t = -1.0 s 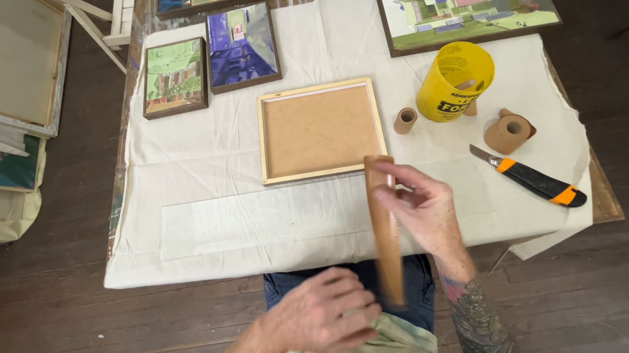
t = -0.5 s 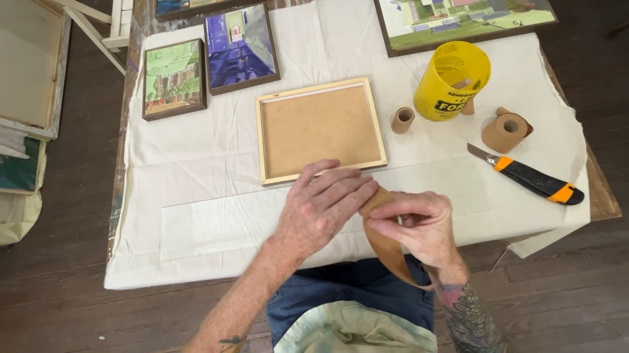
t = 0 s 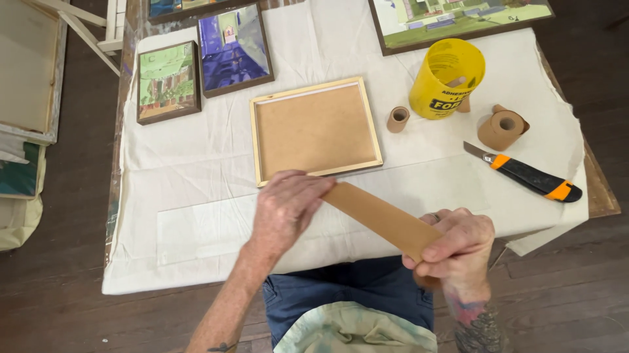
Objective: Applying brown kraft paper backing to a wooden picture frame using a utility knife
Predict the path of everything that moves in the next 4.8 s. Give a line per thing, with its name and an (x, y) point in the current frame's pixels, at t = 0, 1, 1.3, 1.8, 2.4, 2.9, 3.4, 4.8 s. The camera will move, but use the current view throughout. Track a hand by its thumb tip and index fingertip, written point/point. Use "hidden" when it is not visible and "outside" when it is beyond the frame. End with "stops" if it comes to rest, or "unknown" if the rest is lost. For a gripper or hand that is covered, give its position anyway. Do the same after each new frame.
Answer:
strip of brown kraft paper tape: (383, 219) (355, 266) (393, 275) (421, 306) (415, 261) (413, 259) (413, 243) (421, 215)
left hand: (328, 197)/(333, 185) (350, 197)/(365, 188) (354, 211)/(366, 207) (414, 249)/(419, 240) (416, 228)/(411, 226) (420, 223)/(412, 224) (419, 201)/(413, 199) (419, 158)/(417, 156)
right hand: (411, 277)/(426, 263) (347, 218)/(363, 216) (362, 236)/(372, 224) (401, 254)/(419, 252) (408, 265)/(411, 268) (405, 254)/(407, 259) (409, 249)/(413, 255) (432, 268)/(423, 270)

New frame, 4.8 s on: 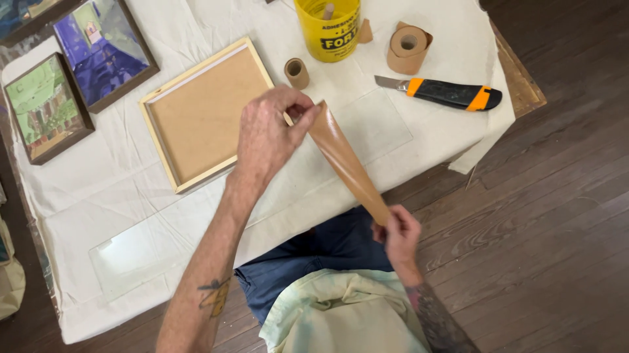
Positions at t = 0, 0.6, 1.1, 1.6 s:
strip of brown kraft paper tape: (351, 167) (352, 192) (377, 211) (255, 203)
left hand: (316, 111)/(313, 108) (288, 165)/(295, 155) (337, 259)/(332, 242) (215, 236)/(216, 224)
right hand: (386, 213)/(378, 217) (405, 213)/(409, 203) (389, 167)/(397, 145) (294, 173)/(303, 158)

